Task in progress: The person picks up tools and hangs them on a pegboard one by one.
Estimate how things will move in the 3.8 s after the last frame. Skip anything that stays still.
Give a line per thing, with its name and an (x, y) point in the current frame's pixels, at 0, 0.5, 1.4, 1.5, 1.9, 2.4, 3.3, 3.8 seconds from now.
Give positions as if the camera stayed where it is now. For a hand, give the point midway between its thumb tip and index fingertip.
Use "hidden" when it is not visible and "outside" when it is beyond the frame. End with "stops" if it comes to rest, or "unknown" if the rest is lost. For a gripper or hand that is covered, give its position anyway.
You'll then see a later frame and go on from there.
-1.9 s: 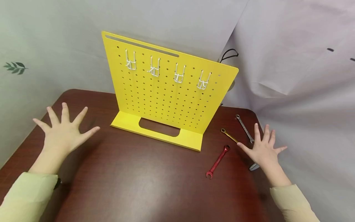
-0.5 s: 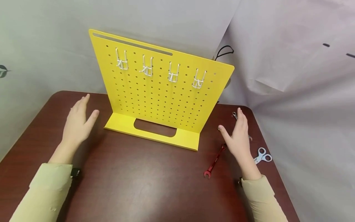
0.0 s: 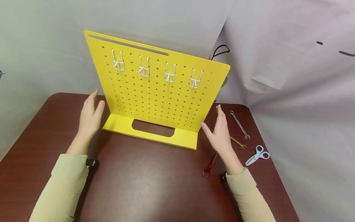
left hand: (94, 94) (99, 91) (103, 94) (103, 95) (103, 96) (103, 99) (85, 79) (78, 40)
right hand: (209, 114) (201, 114) (200, 113) (200, 112) (201, 110) stops

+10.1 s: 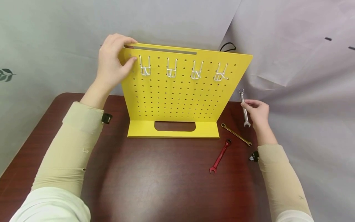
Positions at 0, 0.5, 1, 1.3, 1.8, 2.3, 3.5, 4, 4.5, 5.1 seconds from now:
silver wrench: (245, 109) (250, 102) (240, 102) (231, 102) (221, 99) (217, 96) (213, 91) stops
right hand: (243, 102) (249, 96) (241, 96) (231, 96) (221, 93) (217, 90) (221, 95) (231, 110) (234, 121) (234, 129)

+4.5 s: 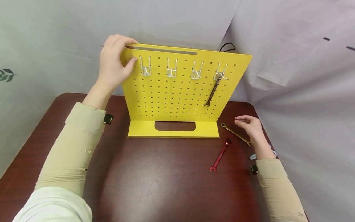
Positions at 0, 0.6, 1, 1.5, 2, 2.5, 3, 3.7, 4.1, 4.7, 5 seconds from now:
gold wrench: (236, 134) (236, 134) (236, 134) (237, 135) (236, 135) (237, 135) (237, 134) (238, 123) (228, 119) (211, 108) (207, 101)
right hand: (234, 120) (234, 128) (232, 132) (231, 133) (231, 133) (232, 133) (232, 132) (233, 120) (224, 117) (208, 104) (205, 97)

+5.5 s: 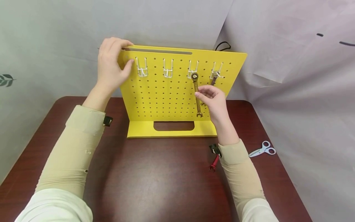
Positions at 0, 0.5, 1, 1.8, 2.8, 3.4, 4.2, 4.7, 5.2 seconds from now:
gold wrench: (197, 96) (193, 92) (191, 89) stops
right hand: (195, 91) (191, 86) (189, 84) (199, 95) (223, 119) (226, 131) (224, 139) (224, 140) (224, 142)

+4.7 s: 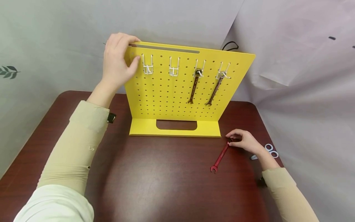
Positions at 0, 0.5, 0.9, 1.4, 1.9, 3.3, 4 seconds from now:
red wrench: (222, 155) (223, 155) (222, 154) (219, 151) (219, 148) (214, 130) (188, 114)
right hand: (227, 141) (227, 144) (227, 145) (228, 147) (230, 147) (215, 120) (188, 101)

